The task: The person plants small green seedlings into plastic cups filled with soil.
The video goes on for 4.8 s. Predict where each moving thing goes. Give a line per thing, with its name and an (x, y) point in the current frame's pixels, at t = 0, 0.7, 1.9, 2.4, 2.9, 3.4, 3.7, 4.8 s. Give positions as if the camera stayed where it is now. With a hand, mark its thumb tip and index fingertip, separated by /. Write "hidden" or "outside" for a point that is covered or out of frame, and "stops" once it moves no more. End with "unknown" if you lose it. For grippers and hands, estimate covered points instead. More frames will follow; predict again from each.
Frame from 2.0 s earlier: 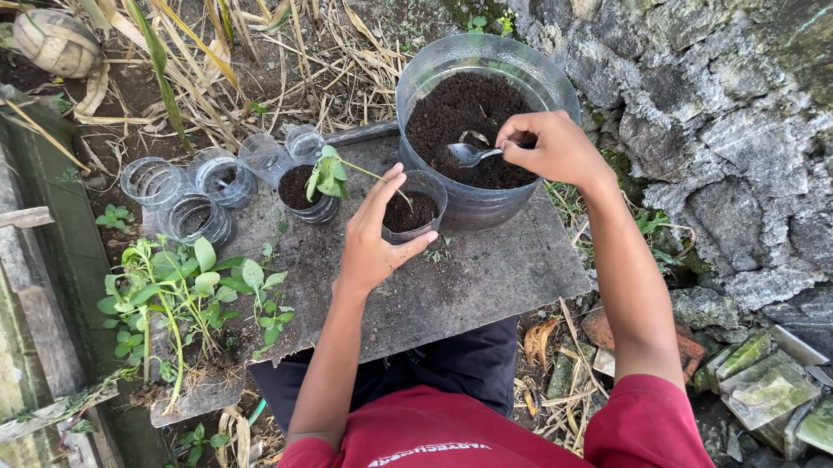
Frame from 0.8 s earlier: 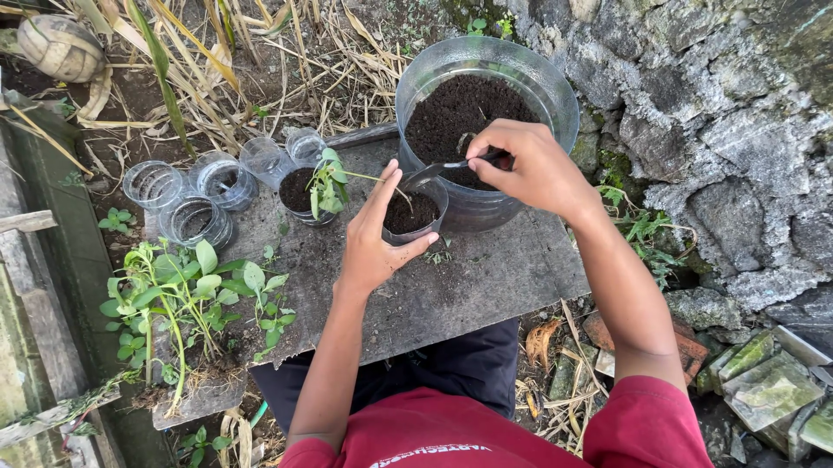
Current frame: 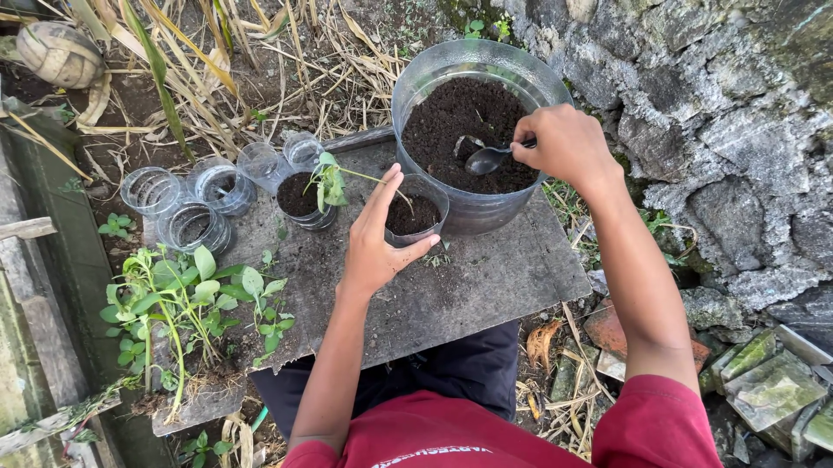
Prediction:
metal spoon: (496, 156) (494, 168) (483, 161) (483, 165) (479, 162) (474, 146) (458, 157) (476, 160)
right hand: (518, 148)/(522, 141) (512, 168)/(514, 158) (503, 157)/(508, 149) (501, 160)/(508, 153) (499, 168)/(497, 158) (492, 154)/(493, 146) (484, 160)/(484, 151) (496, 158)/(502, 153)

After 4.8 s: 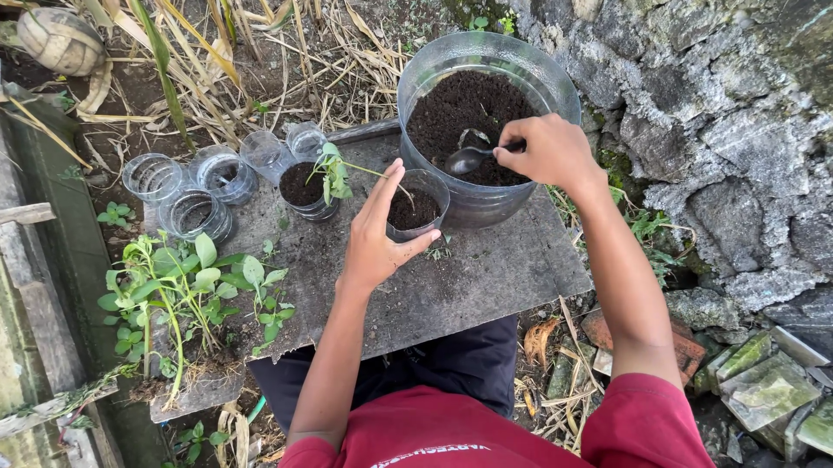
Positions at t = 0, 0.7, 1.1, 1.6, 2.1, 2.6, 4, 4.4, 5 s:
metal spoon: (480, 156) (481, 169) (482, 170) (482, 171) (483, 172) (481, 164) (440, 168) (475, 137) (483, 156)
right hand: (501, 154)/(507, 149) (499, 166)/(506, 163) (498, 167)/(506, 164) (500, 170)/(505, 166) (499, 168)/(506, 166) (501, 160)/(509, 159) (461, 173)/(469, 163) (501, 138)/(504, 133) (501, 151)/(512, 146)

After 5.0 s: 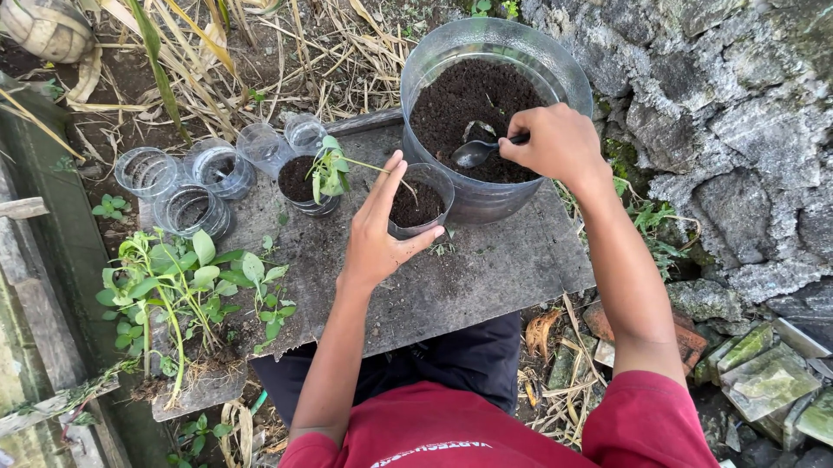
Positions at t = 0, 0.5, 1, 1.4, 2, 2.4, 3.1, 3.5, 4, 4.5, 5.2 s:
metal spoon: (485, 148) (484, 162) (482, 161) (481, 167) (481, 161) (484, 150) (448, 165) (436, 170) (456, 149) (476, 155) (478, 160)
right hand: (504, 143)/(515, 138) (502, 157)/(513, 155) (500, 157)/(509, 155) (499, 161)/(505, 159) (500, 155)/(510, 156) (507, 144)/(513, 143) (468, 163)/(478, 157) (465, 177)/(466, 164) (492, 154)/(496, 144) (505, 152)/(503, 145) (504, 162)/(501, 151)

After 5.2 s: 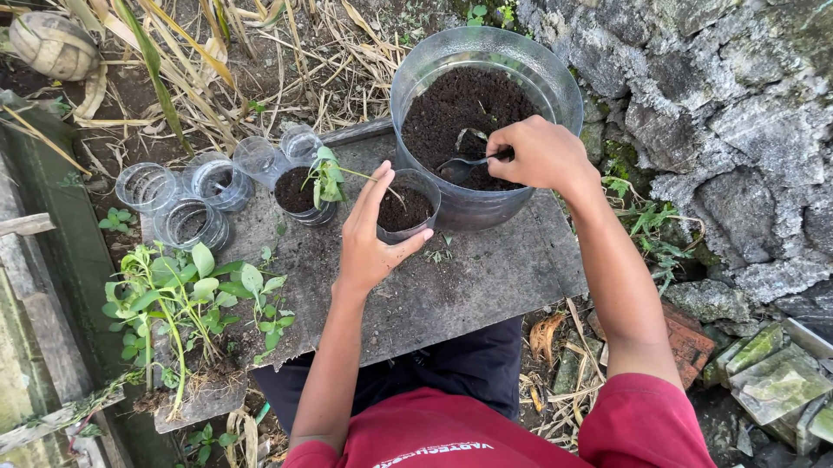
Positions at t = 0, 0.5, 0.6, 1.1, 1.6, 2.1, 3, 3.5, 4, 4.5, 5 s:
metal spoon: (470, 164) (470, 166) (470, 164) (467, 156) (460, 151) (443, 167) (481, 164) (479, 168) (478, 173) stops
right hand: (496, 165)/(492, 155) (495, 164)/(496, 158) (496, 163)/(497, 157) (495, 157)/(498, 150) (492, 149)/(493, 143) (482, 168)/(479, 157) (494, 154)/(511, 146) (493, 159)/(507, 153) (492, 159)/(508, 154) (492, 163)/(506, 160) (489, 163)/(504, 161)

